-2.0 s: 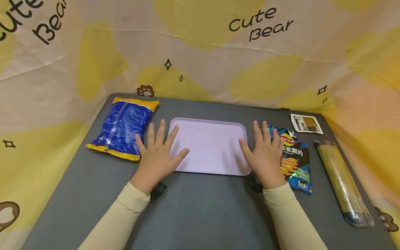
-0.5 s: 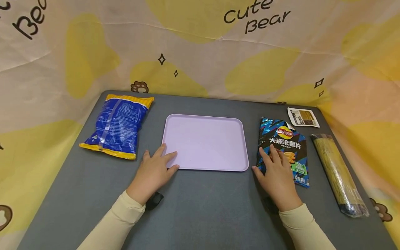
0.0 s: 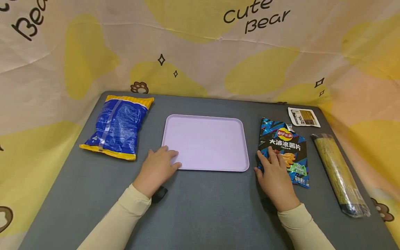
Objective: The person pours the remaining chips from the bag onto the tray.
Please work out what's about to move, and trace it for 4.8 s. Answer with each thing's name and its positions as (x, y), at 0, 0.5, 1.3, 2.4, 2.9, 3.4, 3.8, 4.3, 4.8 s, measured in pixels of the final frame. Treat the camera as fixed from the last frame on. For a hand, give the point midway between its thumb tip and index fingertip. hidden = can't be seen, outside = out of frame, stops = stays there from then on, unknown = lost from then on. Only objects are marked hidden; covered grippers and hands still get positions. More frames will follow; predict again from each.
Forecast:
blue and black Lay's chip bag: (284, 150) (284, 150) (284, 150) (286, 138) (290, 140) (296, 143) (296, 141) (281, 127) (245, 117)
right hand: (255, 161) (258, 159) (260, 157) (284, 153) (306, 154) (319, 149) (326, 145) (317, 133) (280, 116)

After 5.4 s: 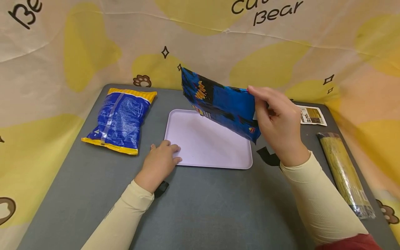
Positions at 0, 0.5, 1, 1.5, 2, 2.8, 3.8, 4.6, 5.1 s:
blue and black Lay's chip bag: (221, 106) (217, 108) (214, 111) (219, 106) (217, 114) (219, 117) (223, 119) (228, 122) (232, 124)

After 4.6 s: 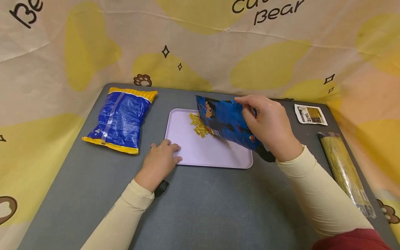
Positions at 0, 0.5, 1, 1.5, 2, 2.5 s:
blue and black Lay's chip bag: (229, 122) (232, 123) (241, 125) (248, 129) (257, 134) (262, 137)
right hand: (240, 99) (245, 101) (255, 103) (263, 107) (274, 113) (280, 116)

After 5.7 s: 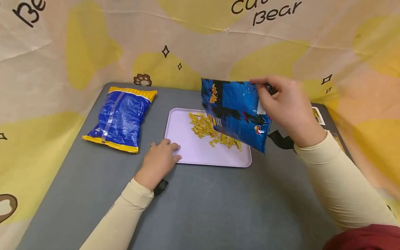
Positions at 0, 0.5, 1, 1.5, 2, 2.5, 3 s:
blue and black Lay's chip bag: hidden hidden (235, 122) (244, 121) (285, 117) (292, 129) (288, 138)

